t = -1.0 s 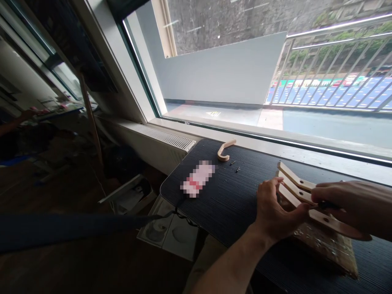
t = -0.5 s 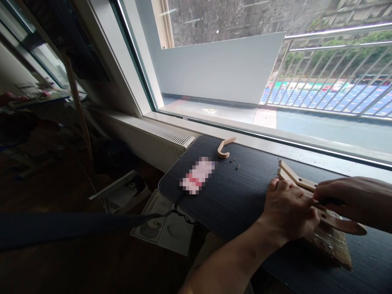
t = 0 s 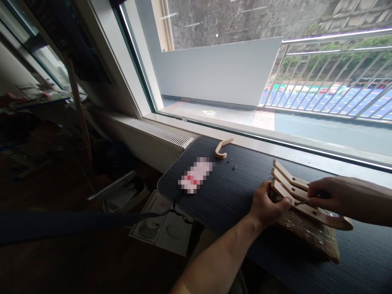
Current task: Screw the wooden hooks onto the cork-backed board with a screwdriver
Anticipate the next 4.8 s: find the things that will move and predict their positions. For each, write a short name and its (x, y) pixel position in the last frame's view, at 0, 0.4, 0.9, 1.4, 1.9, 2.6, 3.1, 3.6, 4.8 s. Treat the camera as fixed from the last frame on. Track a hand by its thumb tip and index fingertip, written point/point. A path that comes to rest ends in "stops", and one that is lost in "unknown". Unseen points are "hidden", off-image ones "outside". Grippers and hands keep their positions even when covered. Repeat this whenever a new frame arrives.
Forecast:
black-handled screwdriver: (309, 199) (305, 199) (314, 198) (311, 199) (312, 199) (310, 198) (313, 201) (318, 198) (337, 204)

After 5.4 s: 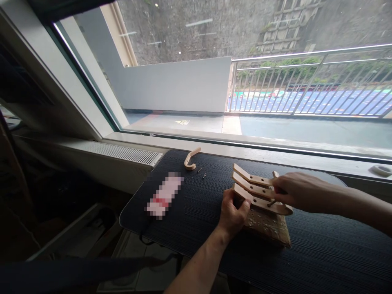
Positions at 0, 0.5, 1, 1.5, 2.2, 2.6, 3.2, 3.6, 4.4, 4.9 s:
black-handled screwdriver: (275, 198) (275, 201) (281, 198) (278, 197) (278, 199) (278, 202) (282, 203) (277, 198) (286, 191) (298, 215)
left hand: (247, 201)/(244, 192) (247, 201)/(244, 192) (247, 201)/(245, 193) (247, 201)/(245, 193) (248, 201)/(245, 193) (248, 201)/(244, 191) (248, 201)/(244, 191) (248, 201)/(244, 191) (249, 201)/(245, 191) (265, 235)/(246, 196)
right hand: (274, 193)/(283, 201) (286, 197)/(286, 206) (284, 197)/(283, 199) (276, 191)/(283, 198) (276, 192)/(286, 200) (288, 199)/(286, 209) (289, 204)/(285, 205) (273, 190)/(281, 197) (283, 181)/(295, 193) (314, 222)/(295, 211)

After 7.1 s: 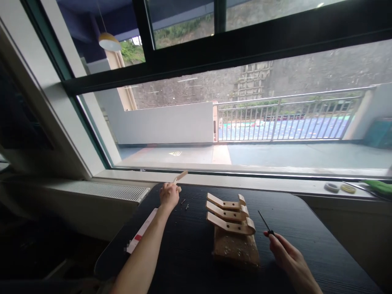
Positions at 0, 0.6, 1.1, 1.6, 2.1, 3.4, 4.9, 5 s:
black-handled screwdriver: hidden (288, 265) (305, 271) (272, 262) (277, 287) (267, 255) hidden (265, 251)
curved wooden hook: (177, 180) (244, 219) (264, 233) (237, 248) (236, 251) (232, 227) stops
left hand: (180, 189)/(182, 190) (237, 243)/(236, 233) (230, 241)/(226, 225) (215, 245)/(212, 231) (214, 253)/(211, 238) (218, 229)/(216, 226) (218, 236)/(215, 228) (218, 236)/(215, 228)

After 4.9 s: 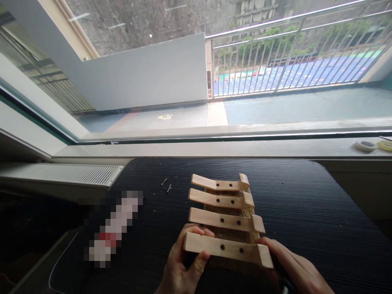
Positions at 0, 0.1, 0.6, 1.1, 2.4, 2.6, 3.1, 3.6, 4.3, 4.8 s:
black-handled screwdriver: hidden (285, 285) (270, 283) (253, 259) (252, 256) stops
small metal screw: (164, 181) (164, 181) (164, 181) (164, 181) (199, 231) (211, 249) hidden hidden hidden (223, 247)
left hand: (205, 252)/(201, 235) (205, 251)/(201, 235) (203, 253)/(202, 236) (204, 255)/(202, 236) (165, 191)/(168, 191) (207, 259)/(213, 267) (223, 264)/(230, 262) (229, 266)/(234, 264) (228, 264)/(229, 270) (227, 265)/(233, 267)

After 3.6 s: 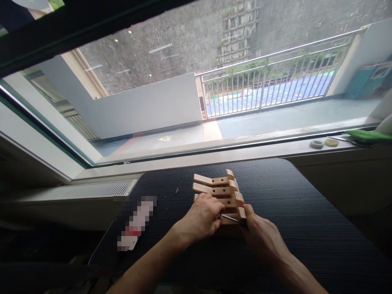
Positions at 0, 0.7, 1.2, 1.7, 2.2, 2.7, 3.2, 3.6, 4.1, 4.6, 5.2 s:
black-handled screwdriver: (237, 220) (238, 221) (238, 221) (238, 221) (238, 221) (239, 221) (238, 221) (249, 227) (240, 220) (227, 217) (221, 217)
right hand: (243, 220)/(242, 214) (243, 221)/(242, 214) (244, 223)/(242, 213) (244, 222)/(242, 213) (243, 222)/(242, 213) (243, 220)/(242, 214) (243, 223)/(242, 214) (247, 228)/(246, 209) (248, 223)/(236, 226) (240, 220)/(222, 221) (227, 219)/(217, 227)

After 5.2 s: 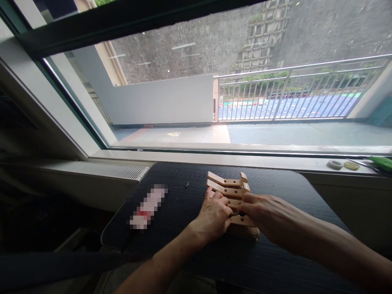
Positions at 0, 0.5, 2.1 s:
left hand: (233, 217)/(232, 220) (233, 215)/(237, 213) (232, 213)/(237, 214)
right hand: (248, 216)/(236, 221) (237, 209)/(231, 218) (235, 204)/(232, 208)

